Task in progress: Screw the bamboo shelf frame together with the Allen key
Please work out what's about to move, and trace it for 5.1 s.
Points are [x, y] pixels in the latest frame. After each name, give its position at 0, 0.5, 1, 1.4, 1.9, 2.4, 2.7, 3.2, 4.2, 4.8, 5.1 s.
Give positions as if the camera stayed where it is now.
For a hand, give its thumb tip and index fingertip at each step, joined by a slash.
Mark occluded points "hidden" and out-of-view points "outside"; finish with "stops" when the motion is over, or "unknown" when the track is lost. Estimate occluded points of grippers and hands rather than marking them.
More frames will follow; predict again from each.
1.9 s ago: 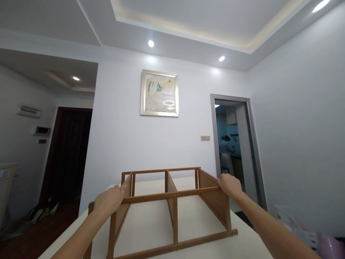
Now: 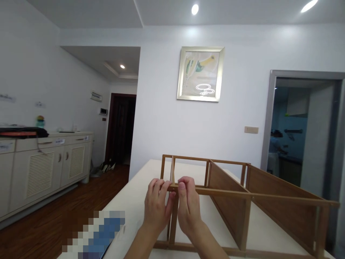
metal Allen key: hidden hidden [181, 195] [173, 196] [164, 200] [166, 198] [167, 196] [167, 194] [166, 195] [165, 194] [169, 193]
left hand: [170, 191]/[171, 182] [171, 192]/[172, 181] [173, 204]/[175, 201] [169, 206]/[166, 206] [164, 208]/[163, 208] [164, 202]/[163, 204] [164, 200]/[164, 203] [163, 195]/[161, 198] [166, 200]/[161, 199] [165, 198]/[160, 198] [168, 197]/[166, 200]
right hand: [181, 183]/[176, 182] [182, 193]/[176, 188] [182, 194]/[178, 194] [179, 199]/[171, 206] [170, 225]/[168, 226] [171, 230]/[170, 232] [171, 230]/[170, 233] [170, 230]/[170, 232] [185, 218]/[186, 210] [172, 244]/[170, 238] [171, 242]/[169, 240]

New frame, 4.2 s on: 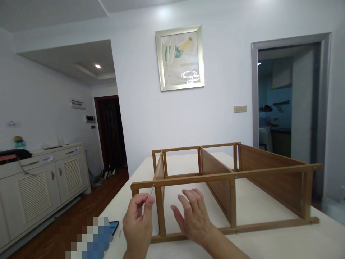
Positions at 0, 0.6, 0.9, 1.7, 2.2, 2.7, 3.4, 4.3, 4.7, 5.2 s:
left hand: [150, 197]/[147, 197] [149, 196]/[146, 196] [150, 195]/[149, 198] [149, 196]/[148, 198] [148, 197]/[150, 199] [149, 201]/[154, 194] [150, 193]/[154, 199] [146, 200]/[150, 197] [145, 197]/[146, 189] [145, 197]/[148, 185]
right hand: [175, 210]/[174, 202] [168, 237]/[165, 232] [168, 235]/[165, 234] [163, 225]/[164, 230] [162, 227]/[163, 230] [162, 229]/[162, 231] [172, 193]/[176, 177] [176, 191]/[176, 176] [177, 191]/[176, 177] [178, 206]/[167, 196]

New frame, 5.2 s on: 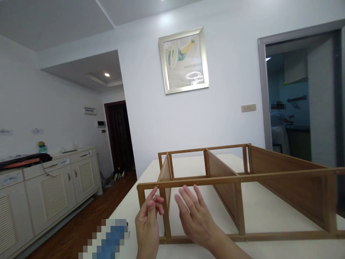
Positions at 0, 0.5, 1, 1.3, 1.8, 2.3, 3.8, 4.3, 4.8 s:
left hand: [151, 199]/[154, 188] [152, 198]/[155, 189] [151, 198]/[152, 187] [151, 199]/[153, 188] [151, 199]/[157, 189] [152, 198]/[154, 191] [149, 199]/[158, 191] [154, 199]/[150, 195] [151, 199]/[153, 195]
right hand: [183, 209]/[172, 198] [166, 174]/[158, 170] [161, 178]/[156, 176] [163, 189]/[157, 175] [167, 175]/[158, 175] [165, 179]/[157, 175] [165, 184]/[159, 172] stops

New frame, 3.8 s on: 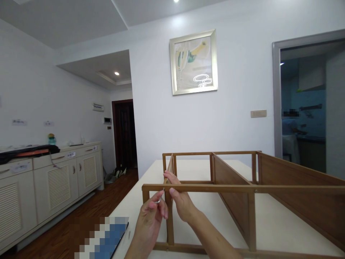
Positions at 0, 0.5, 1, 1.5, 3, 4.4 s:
left hand: [154, 202]/[163, 194] [158, 201]/[154, 197] [155, 202]/[157, 198] [157, 206]/[157, 197] [162, 201]/[161, 197] [162, 199]/[165, 196]

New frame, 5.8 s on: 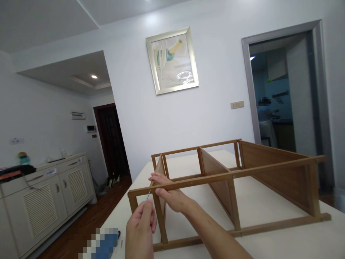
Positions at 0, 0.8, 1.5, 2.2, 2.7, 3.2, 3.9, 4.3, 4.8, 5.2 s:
metal Allen key: [148, 197] [148, 196] [147, 197] [148, 197] [148, 198] [147, 198] [147, 198] [147, 196] [146, 194] [134, 193]
left hand: [151, 196]/[151, 216] [153, 197]/[153, 210] [151, 198]/[148, 214] [152, 200]/[146, 217] [150, 196]/[148, 210] [148, 198]/[148, 216] [148, 200]/[145, 218] [148, 202]/[142, 220] [146, 198]/[146, 211] [133, 199]/[137, 207]

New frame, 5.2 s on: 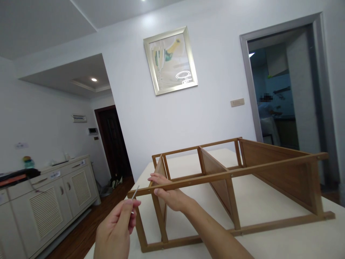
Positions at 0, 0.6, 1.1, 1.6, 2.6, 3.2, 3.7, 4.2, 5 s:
metal Allen key: [134, 194] [145, 198] [147, 199] [150, 195] [148, 193] stops
left hand: [132, 200]/[137, 208] [139, 194]/[146, 195] [144, 196]/[141, 196] [149, 199]/[147, 196] [147, 197]/[146, 195] [148, 195]/[146, 193] [148, 194]/[148, 194] [147, 198]/[149, 193] [146, 198]/[148, 193]
right hand: [155, 190]/[147, 180] [155, 189]/[148, 179] [155, 189]/[152, 174] [157, 213]/[155, 204] [161, 224]/[160, 223] stops

